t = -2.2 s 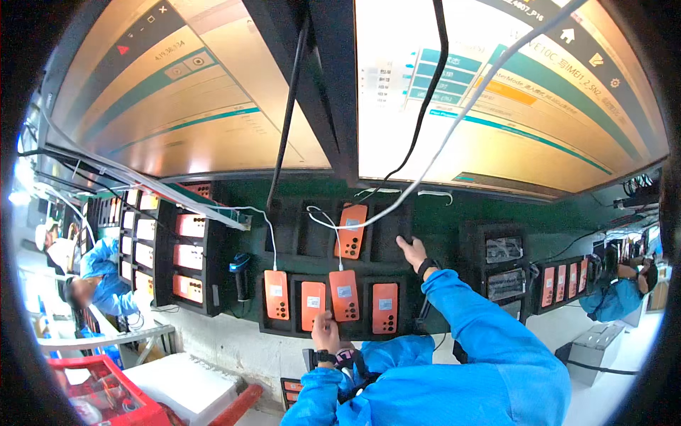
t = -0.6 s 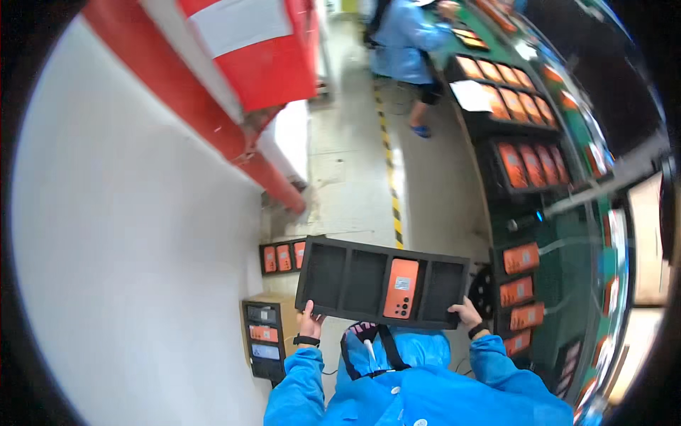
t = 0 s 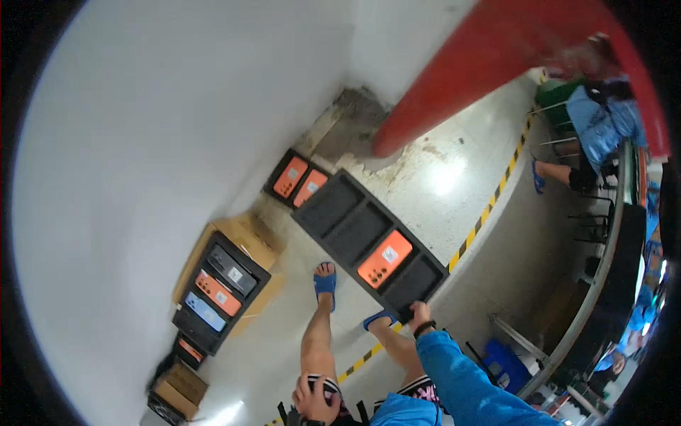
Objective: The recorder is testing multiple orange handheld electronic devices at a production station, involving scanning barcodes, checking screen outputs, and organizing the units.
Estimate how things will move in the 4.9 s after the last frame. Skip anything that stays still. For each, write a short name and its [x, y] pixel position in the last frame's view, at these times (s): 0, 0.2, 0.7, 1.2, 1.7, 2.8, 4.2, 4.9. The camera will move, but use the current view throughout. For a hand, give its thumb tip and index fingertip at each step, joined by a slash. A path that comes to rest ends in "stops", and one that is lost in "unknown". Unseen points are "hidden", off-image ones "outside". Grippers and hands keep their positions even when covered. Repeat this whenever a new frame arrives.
black foam tray with one orange phone: [369, 245] [346, 217] [330, 201] stops
left hand: [335, 393]/[319, 379] [321, 383]/[305, 367] [327, 390]/[312, 372] [304, 321]/[305, 311] [338, 424]/[343, 418] outside outside outside
right hand: [412, 303]/[414, 302] [389, 265]/[391, 261] [401, 343]/[401, 335] outside outside outside outside outside

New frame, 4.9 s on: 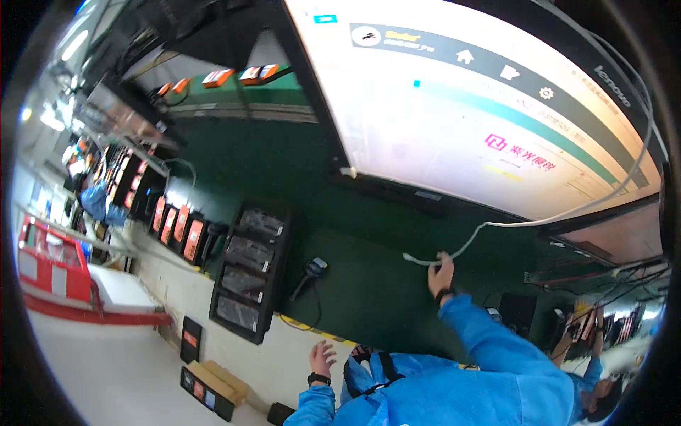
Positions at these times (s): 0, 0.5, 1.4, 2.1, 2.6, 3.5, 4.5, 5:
black foam tray of four orange phones: [177, 228] [177, 228] [177, 228] [177, 228] [175, 230] [191, 203] [194, 193] [194, 193]
black foam tray of four orange phones: [395, 224] [382, 176] stops
white USB cable: [532, 223] [440, 268] stops
left hand: [321, 345]/[325, 343] [332, 391]/[330, 391] [205, 358]/[207, 356] [175, 309]/[181, 313] [155, 235]/[154, 228] [164, 216]/[164, 209] [138, 211]/[143, 213] [133, 204]/[140, 210]
right hand: [434, 265]/[440, 254] [412, 327]/[416, 306] [215, 351]/[214, 342] [182, 267]/[181, 253] [182, 258]/[185, 247] [189, 231]/[197, 217] [189, 254]/[195, 251] [175, 244]/[179, 246]

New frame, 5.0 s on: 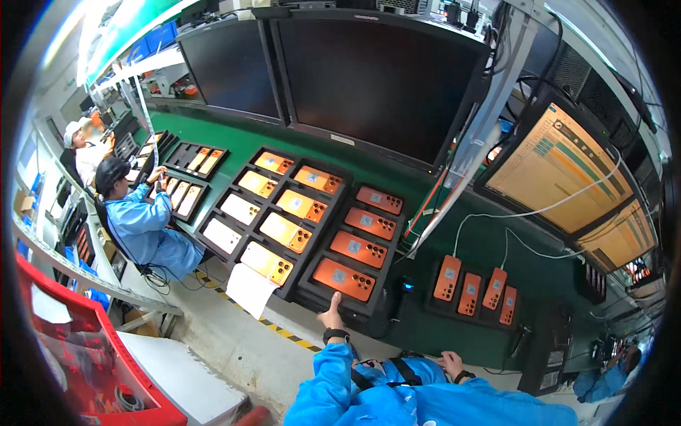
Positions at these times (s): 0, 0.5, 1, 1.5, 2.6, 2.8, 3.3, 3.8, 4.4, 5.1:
black foam tray of four orange phones: [360, 243] [338, 293] [322, 331] [322, 363] [477, 347] [476, 341] [475, 355] outside [562, 414] [575, 351]
black foam tray of four orange phones: [361, 255] [341, 302] [332, 337] [328, 370] [465, 352] [464, 344] [477, 337] stops
orange phone with label: [344, 279] [319, 338] [294, 376] [280, 404] [432, 342] [433, 332] [435, 337] [494, 399] [553, 399] [561, 350]
left hand: [337, 297]/[329, 301] [313, 355]/[308, 350] [296, 391]/[299, 380] [279, 412]/[286, 398] [406, 342]/[405, 332] [404, 329]/[405, 321] [418, 325]/[410, 316] [501, 387]/[501, 380] [558, 390]/[558, 385] [561, 352]/[555, 345]
right hand: [444, 354]/[442, 354] [407, 333]/[404, 330] [349, 285]/[352, 278] [370, 324]/[360, 301] [507, 362]/[505, 352] [508, 356]/[507, 345] [503, 379]/[505, 374] outside outside [579, 367]/[576, 367]

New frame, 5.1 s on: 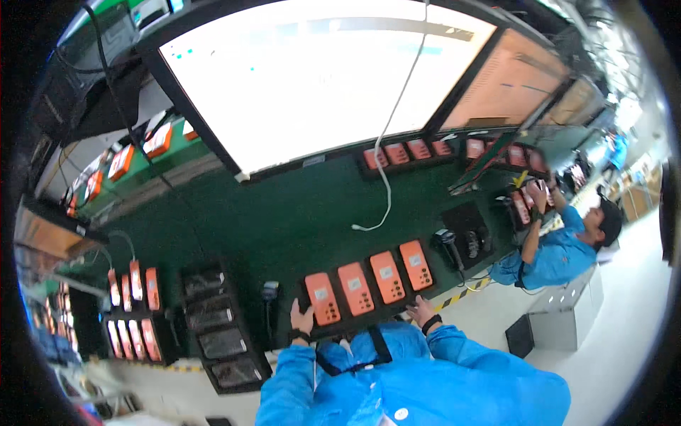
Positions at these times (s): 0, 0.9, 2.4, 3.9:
black barcode scanner: [270, 304] [315, 315] [272, 298] [272, 298]
white USB cable: [385, 128] [497, 171] [323, 168] [246, 301]
left hand: [312, 306]/[298, 297] [324, 314]/[303, 307] [327, 303]/[323, 296] outside
right hand: [419, 297]/[414, 297] [404, 288]/[396, 295] [325, 290]/[326, 289] outside

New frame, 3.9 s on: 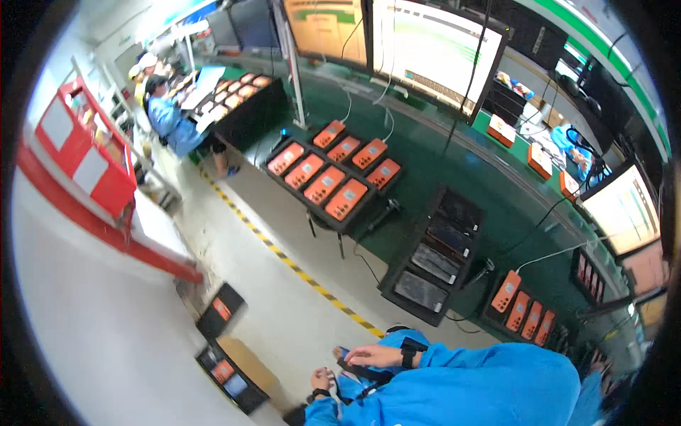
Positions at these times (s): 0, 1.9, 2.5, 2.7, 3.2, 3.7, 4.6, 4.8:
black barcode scanner with blue light: [279, 142] [283, 114] [331, 125] [331, 126] [285, 134] stops
white USB cable: [348, 104] [348, 115] [390, 99] [393, 95] [382, 93] [385, 88] [353, 102] [376, 97]
left hand: [324, 368]/[325, 368] [281, 138]/[281, 138] [329, 141]/[327, 144] [329, 141]/[326, 143] [282, 144]/[282, 142] [325, 131]/[330, 121] [334, 144]/[339, 141] [340, 144]/[345, 140]
right hand: [354, 360]/[347, 360] [339, 128]/[341, 132] [365, 144]/[356, 154] [359, 142]/[355, 155] [337, 139]/[347, 150] [352, 148]/[355, 151] [341, 132]/[343, 133] [346, 139]/[355, 138]

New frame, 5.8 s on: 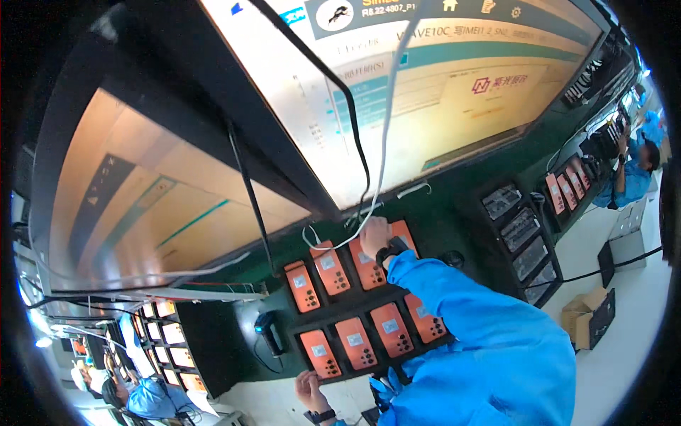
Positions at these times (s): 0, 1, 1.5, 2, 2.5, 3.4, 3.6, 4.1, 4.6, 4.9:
orange phone with label: [426, 317] [426, 317] [426, 317] [431, 315] [436, 334] [427, 300] [427, 300] hidden hidden hidden
black barcode scanner: [452, 262] [453, 322] [457, 312] [449, 269] stops
white USB cable: [387, 128] [414, 209] [414, 209] [398, 177] [388, 210] [326, 165] [326, 165] hidden hidden hidden
left hand: [311, 377]/[307, 373] [391, 340]/[392, 336] [415, 324]/[411, 316] [422, 311]/[410, 304] [429, 330]/[421, 321] [420, 326]/[415, 316] [442, 326]/[440, 319] [463, 334]/[464, 330] [469, 354]/[469, 350] [488, 345]/[487, 342]
right hand: [364, 228]/[370, 229] [450, 334]/[450, 320] [456, 325]/[454, 317] [460, 267]/[457, 272] [441, 316]/[438, 312] [488, 333]/[485, 328] [480, 324]/[476, 318] [480, 337]/[484, 319] [472, 345]/[471, 329] [495, 346]/[493, 331]

